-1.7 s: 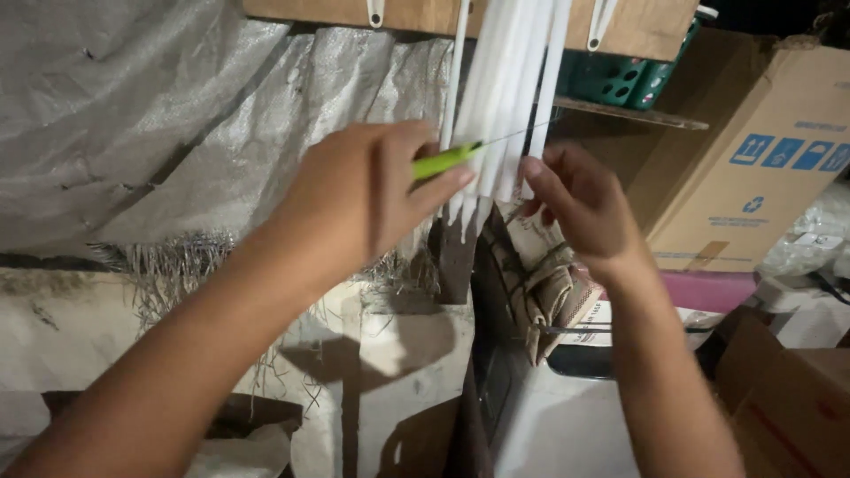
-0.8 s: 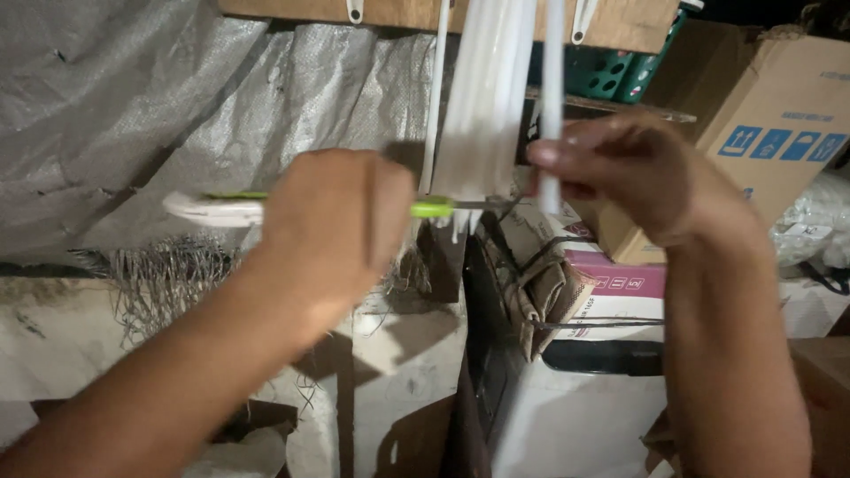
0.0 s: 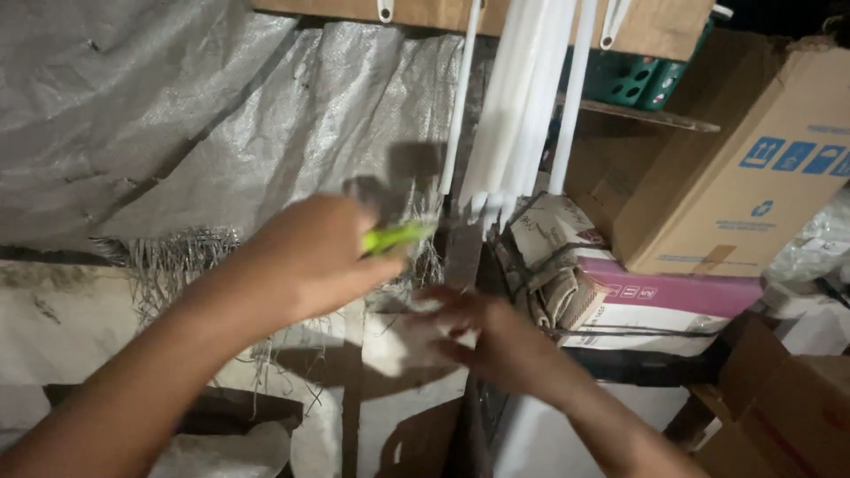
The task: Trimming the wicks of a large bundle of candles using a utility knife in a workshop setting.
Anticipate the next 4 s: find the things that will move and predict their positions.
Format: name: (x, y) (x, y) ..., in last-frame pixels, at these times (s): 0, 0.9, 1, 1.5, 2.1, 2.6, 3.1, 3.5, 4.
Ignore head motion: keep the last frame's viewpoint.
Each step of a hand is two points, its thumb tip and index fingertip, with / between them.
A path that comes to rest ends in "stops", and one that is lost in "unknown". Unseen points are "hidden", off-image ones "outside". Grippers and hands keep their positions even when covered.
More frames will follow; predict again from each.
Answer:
green utility knife: (379, 240) (483, 113) (493, 108) (520, 148) (436, 230) (432, 207) (468, 204) (467, 203) (398, 225)
bundle of white candles: (521, 106) (547, 121) (546, 119) (529, 105) (514, 126) (522, 104) (527, 111) (534, 106) (511, 104)
left hand: (389, 267)/(364, 279) (488, 152)/(472, 98) (503, 151)/(487, 83) (528, 173)/(513, 105) (420, 236)/(418, 250) (421, 207)/(403, 230) (436, 226)/(451, 232) (451, 215)/(455, 223) (406, 237)/(380, 257)
right hand: (433, 350)/(410, 337) (571, 245)/(541, 230) (571, 250)/(530, 252) (584, 17)/(502, 80) (549, 30)/(530, 75) (509, 226)/(472, 213) (514, 226)/(492, 247) (515, 226)/(493, 241) (403, 369)/(388, 356)

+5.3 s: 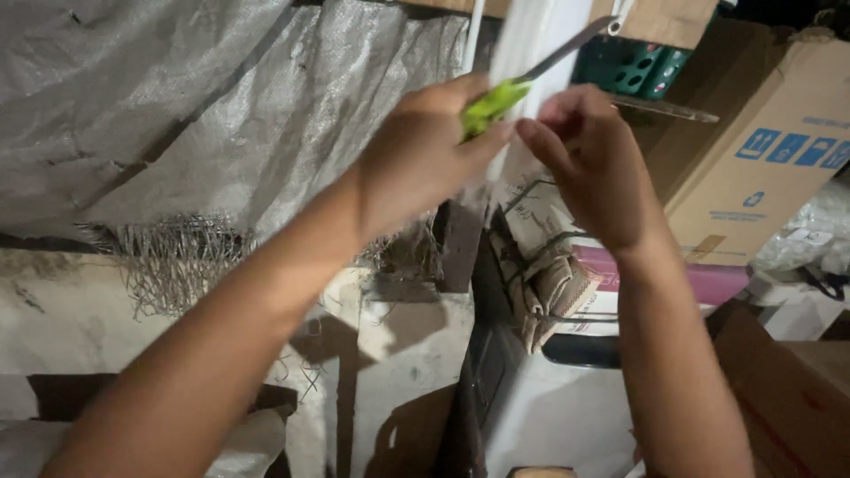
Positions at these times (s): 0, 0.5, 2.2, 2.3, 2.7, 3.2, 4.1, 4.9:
green utility knife: (491, 106) (427, 132) (367, 245) (357, 268) (342, 270) (538, 136) (552, 106) (456, 214)
bundle of white candles: (529, 73) (507, 95) (534, 99) (534, 99) (534, 99) (543, 75) (582, 84) (534, 114)
left hand: (511, 134)/(512, 108) (442, 168)/(447, 138) (369, 268)/(338, 283) (361, 291)/(332, 304) (352, 292)/(323, 309) (538, 145)/(519, 133) (549, 140)/(540, 34) (473, 218)/(459, 218)
right hand: (525, 128)/(542, 142) (504, 119)/(493, 102) (556, 237)/(524, 219) (480, 307)/(460, 261) (426, 327)/(416, 316) (495, 253)/(516, 225) (598, 212)/(572, 170) (585, 24)/(560, 75)

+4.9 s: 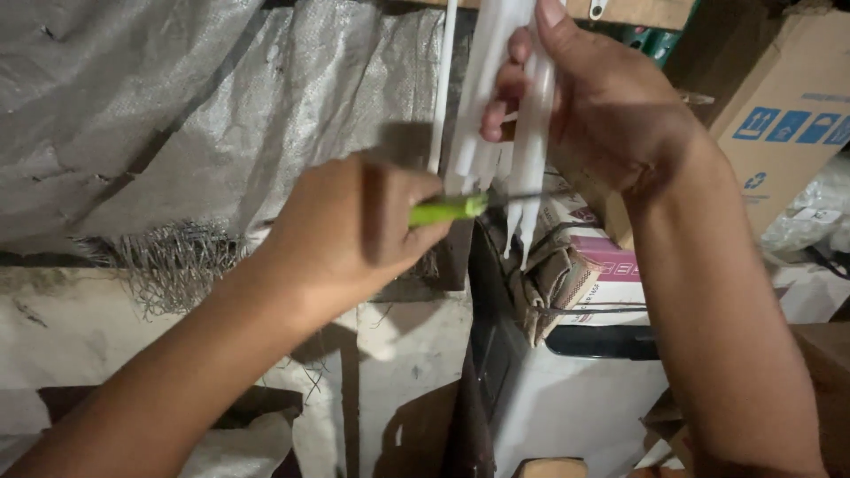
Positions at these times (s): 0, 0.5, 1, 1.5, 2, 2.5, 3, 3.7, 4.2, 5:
green utility knife: (430, 212) (430, 201) (454, 200) (464, 198) (358, 259) (366, 291) (389, 241) (452, 223) (442, 208) (418, 209)
bundle of white candles: (507, 106) (509, 98) (520, 100) (519, 103) (496, 96) (493, 107) (531, 103) (504, 98) stops
left hand: (447, 216)/(434, 217) (408, 201)/(399, 223) (412, 204)/(420, 242) (431, 194)/(434, 226) (365, 278)/(325, 293) (376, 303)/(339, 316) (404, 249)/(394, 260) (419, 226)/(422, 250) (422, 205)/(428, 223) (422, 214)/(404, 241)
right hand: (543, 10)/(523, 65) (550, 54)/(498, 110) (522, 217)/(502, 249) (504, 261)/(486, 265) (443, 373)/(424, 330) (498, 191)/(493, 184) (538, 200)/(534, 199) (541, 212)/(542, 231) (534, 220)/(543, 242) (425, 339)/(418, 355)

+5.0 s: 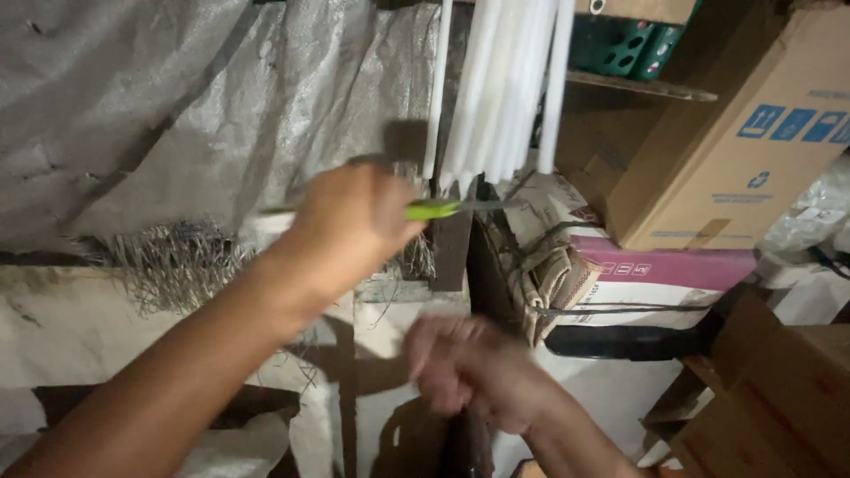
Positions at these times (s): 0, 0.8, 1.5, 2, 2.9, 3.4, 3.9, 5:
green utility knife: (414, 210) (353, 268) (384, 246) (403, 222) (415, 296) (363, 272) (481, 142) (427, 203)
bundle of white candles: (505, 90) (496, 85) (485, 94) (496, 96) (499, 89) (485, 92) (514, 87) (496, 100)
left hand: (419, 215)/(401, 243) (353, 281)/(337, 284) (380, 259)/(350, 265) (385, 232)/(378, 264) (406, 315)/(369, 325) (380, 282)/(345, 303) (511, 155)/(476, 167) (401, 203)/(396, 229)
right hand: (421, 345)/(414, 361) (511, 128)/(535, 118) (495, 148)/(498, 152) (509, 153)/(560, 191) (505, 148)/(502, 148) (480, 160)/(467, 166) (498, 203)/(489, 206) (508, 222)/(527, 222)

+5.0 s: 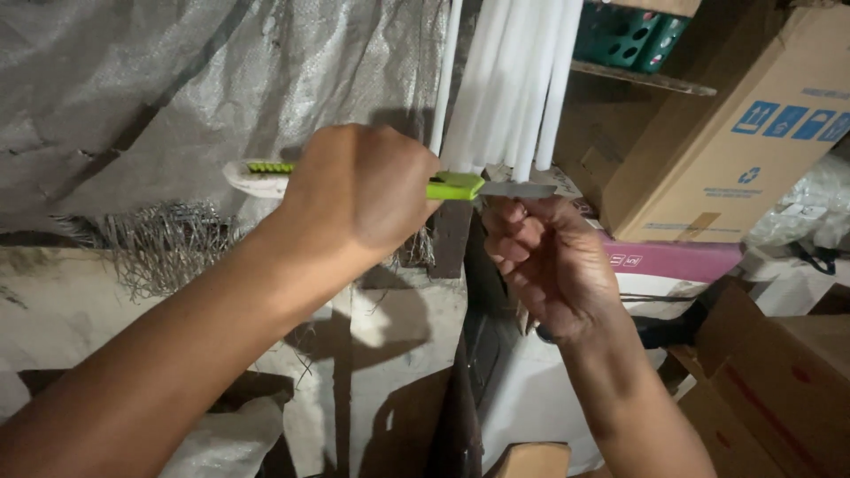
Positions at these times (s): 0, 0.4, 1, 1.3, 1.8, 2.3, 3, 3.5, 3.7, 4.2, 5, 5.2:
green utility knife: (438, 187) (441, 184) (443, 180) (435, 177) (383, 215) (337, 228) (452, 276) (451, 259) (466, 167) (541, 55) (449, 13) (442, 18)
bundle of white candles: (513, 85) (516, 88) (512, 86) (514, 84) (510, 75) (510, 75) (506, 56) (533, 50) (529, 45) (536, 22) (522, 52) (531, 35)
left hand: (413, 187)/(407, 213) (415, 183)/(424, 217) (409, 193)/(398, 209) (436, 190)/(423, 197) (381, 224)/(365, 239) (334, 245)/(322, 252) (428, 284)/(399, 283) (424, 246)/(411, 285) (481, 203)/(446, 225) (553, 88)/(502, 84) (480, 76)/(448, 49) (467, 92)/(445, 41)
right hand: (518, 207)/(537, 207) (523, 205)/(548, 217) (517, 191)/(518, 197) (498, 204)/(494, 216) (399, 381)/(390, 386) (513, 126)/(511, 140) (498, 114)/(501, 139) (517, 169)/(502, 177) (486, 279)/(486, 282) (498, 272)/(499, 267) (501, 215)/(462, 203) (572, 196)/(587, 190)

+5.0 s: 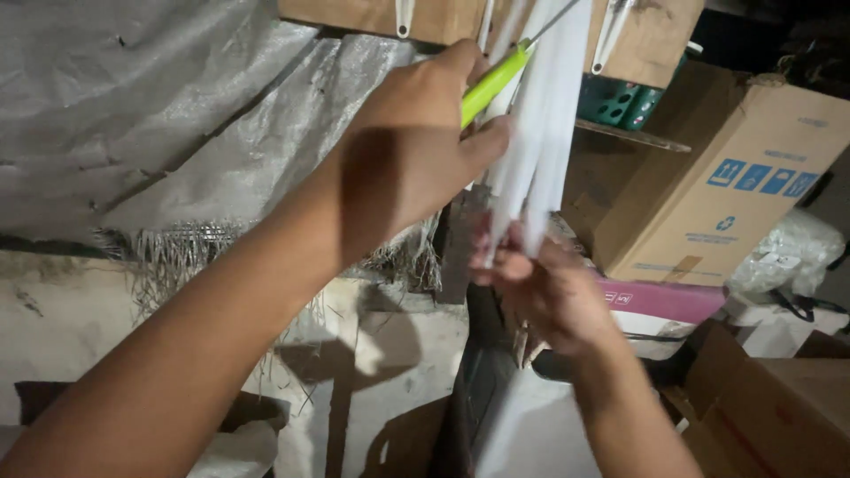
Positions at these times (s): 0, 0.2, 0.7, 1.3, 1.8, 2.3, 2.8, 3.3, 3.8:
green utility knife: (489, 88) (486, 92) (536, 124) (543, 160) (477, 222) (465, 214) (478, 211) stops
bundle of white candles: (542, 117) (545, 105) (542, 85) (561, 104) (539, 128) (546, 127) (552, 132) (548, 131) (553, 139)
left hand: (510, 131)/(486, 111) (502, 142)/(486, 106) (551, 177)/(539, 120) (547, 171)/(539, 138) (464, 246)/(473, 209) (459, 228)/(445, 209) (450, 215)/(438, 224) (466, 216)/(455, 218) (478, 226)/(461, 225)
right hand: (521, 232)/(488, 224) (572, 225)/(584, 221) (551, 186)/(531, 186) (561, 110)/(560, 129) (558, 108)/(545, 142) (594, 188)/(533, 209) (547, 220)/(527, 236) (562, 218)/(537, 224) (559, 217)/(538, 231)

